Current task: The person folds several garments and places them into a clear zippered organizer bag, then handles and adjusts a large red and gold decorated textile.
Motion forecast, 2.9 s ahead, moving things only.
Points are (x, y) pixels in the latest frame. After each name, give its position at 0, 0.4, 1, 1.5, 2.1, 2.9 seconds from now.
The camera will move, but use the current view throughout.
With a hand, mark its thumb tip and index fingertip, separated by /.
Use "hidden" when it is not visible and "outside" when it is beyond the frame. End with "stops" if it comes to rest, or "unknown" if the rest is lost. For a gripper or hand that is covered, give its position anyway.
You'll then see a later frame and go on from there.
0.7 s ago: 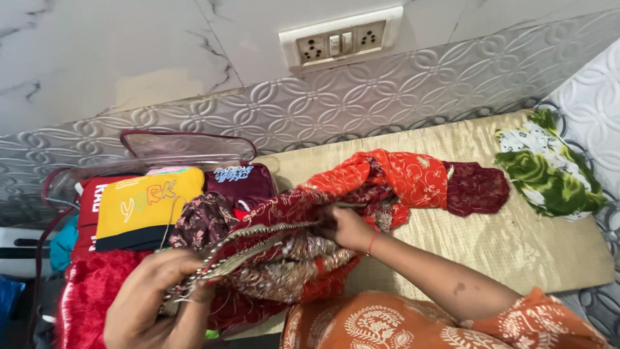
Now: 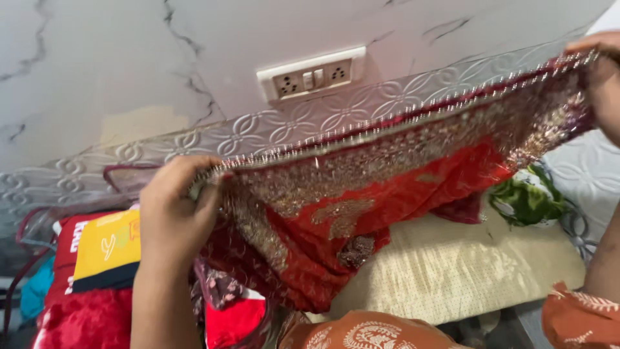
red and gold embroidered textile: (363, 199) (346, 190) (342, 219) (324, 224) (314, 226) (297, 235)
left hand: (212, 182)/(208, 164) (263, 142)/(250, 95) (292, 222)/(294, 210) (227, 228)/(230, 212) (187, 211)/(184, 198) (166, 224)/(164, 212)
right hand: (579, 59)/(559, 53) (438, 114)/(433, 100) (339, 250)/(341, 227) (378, 283)/(384, 279) (367, 296)/(360, 282) (374, 297)/(376, 277)

